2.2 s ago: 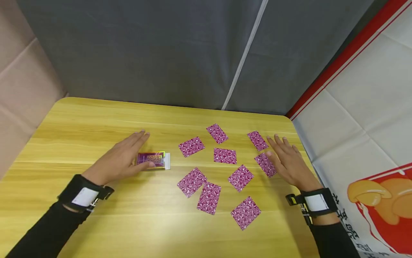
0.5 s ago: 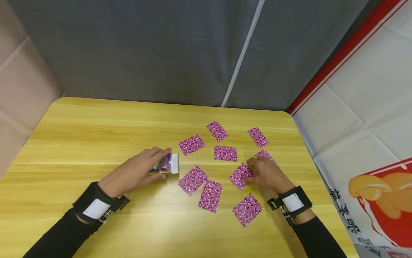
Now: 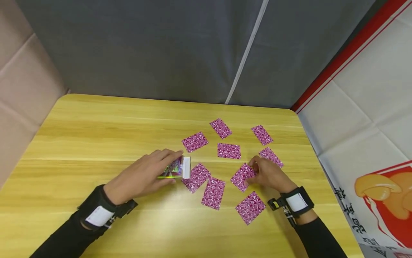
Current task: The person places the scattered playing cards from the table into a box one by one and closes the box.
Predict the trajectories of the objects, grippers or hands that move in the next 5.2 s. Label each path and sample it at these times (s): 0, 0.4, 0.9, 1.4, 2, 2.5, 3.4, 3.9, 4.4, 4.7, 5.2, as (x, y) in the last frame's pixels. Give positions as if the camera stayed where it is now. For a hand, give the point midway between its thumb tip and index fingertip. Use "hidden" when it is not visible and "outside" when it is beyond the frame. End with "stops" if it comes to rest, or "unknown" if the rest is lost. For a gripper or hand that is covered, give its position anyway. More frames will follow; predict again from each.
shiny colorful card box: (171, 168) (176, 170) (180, 171) (182, 171) (187, 174) (191, 177) (191, 177) (189, 176) (181, 170) (178, 169) (177, 169)
pink patterned playing card: (243, 177) (232, 164) (213, 169) (207, 174) (202, 176) (204, 178) hidden hidden hidden hidden hidden
pink patterned playing card: (213, 193) (213, 193) (213, 193) (213, 193) (213, 193) (213, 193) (213, 193) (213, 193) (212, 192) (214, 196) (215, 166)
left hand: (180, 169) (185, 171) (190, 171) (191, 173) (195, 175) (199, 177) (200, 178) (197, 177) (186, 170) (184, 169) (183, 168)
right hand: (250, 177) (247, 171) (229, 176) (224, 180) (217, 181) (216, 180) (215, 183) (208, 186) (219, 187) (220, 191) (230, 178)

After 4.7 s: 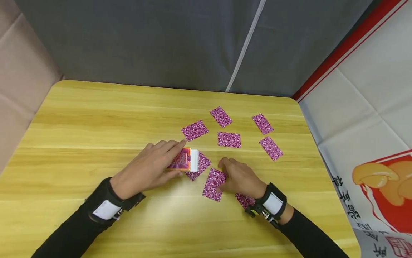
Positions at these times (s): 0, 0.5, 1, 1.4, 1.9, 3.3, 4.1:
shiny colorful card box: (179, 159) (178, 159) (179, 160) (179, 160) (180, 160) (188, 166) (193, 166)
pink patterned playing card: (214, 185) (216, 156) (206, 162) (206, 163) (207, 163) (201, 166) hidden
left hand: (185, 159) (184, 159) (186, 160) (186, 160) (186, 160) (195, 166) (199, 166)
right hand: (220, 181) (231, 168) (220, 171) (221, 173) (221, 173) (217, 171) (214, 170)

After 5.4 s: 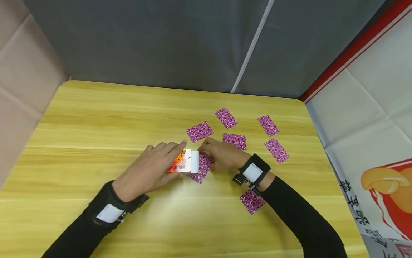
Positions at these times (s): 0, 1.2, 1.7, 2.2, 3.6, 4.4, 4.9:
shiny colorful card box: (180, 161) (183, 158) (191, 163) (192, 163) (194, 165) (195, 167) (188, 164)
pink patterned playing card: (202, 168) (211, 154) (204, 164) (206, 163) (206, 164) hidden hidden
left hand: (185, 161) (188, 157) (196, 162) (198, 162) (200, 164) (200, 166) (193, 164)
right hand: (205, 161) (227, 161) (216, 170) (225, 165) (216, 164) (211, 175) (223, 149)

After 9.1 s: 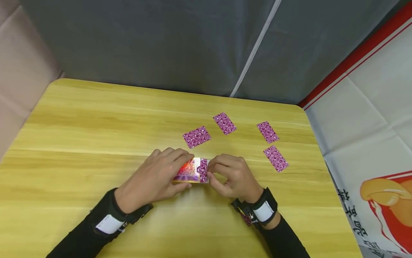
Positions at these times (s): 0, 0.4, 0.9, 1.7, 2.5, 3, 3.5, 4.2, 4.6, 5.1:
shiny colorful card box: (187, 170) (188, 171) (187, 169) (192, 170) (195, 164) (196, 169) stops
pink patterned playing card: (276, 158) (276, 158) (276, 158) (266, 152) (226, 161) (218, 172) (215, 172) (214, 172) (213, 170) (211, 170)
left hand: (193, 173) (194, 174) (192, 172) (197, 172) (201, 165) (204, 171) stops
right hand: (209, 177) (205, 177) (258, 144) (279, 156) (242, 166) (230, 172) (235, 170) (228, 173) (218, 178) (215, 179)

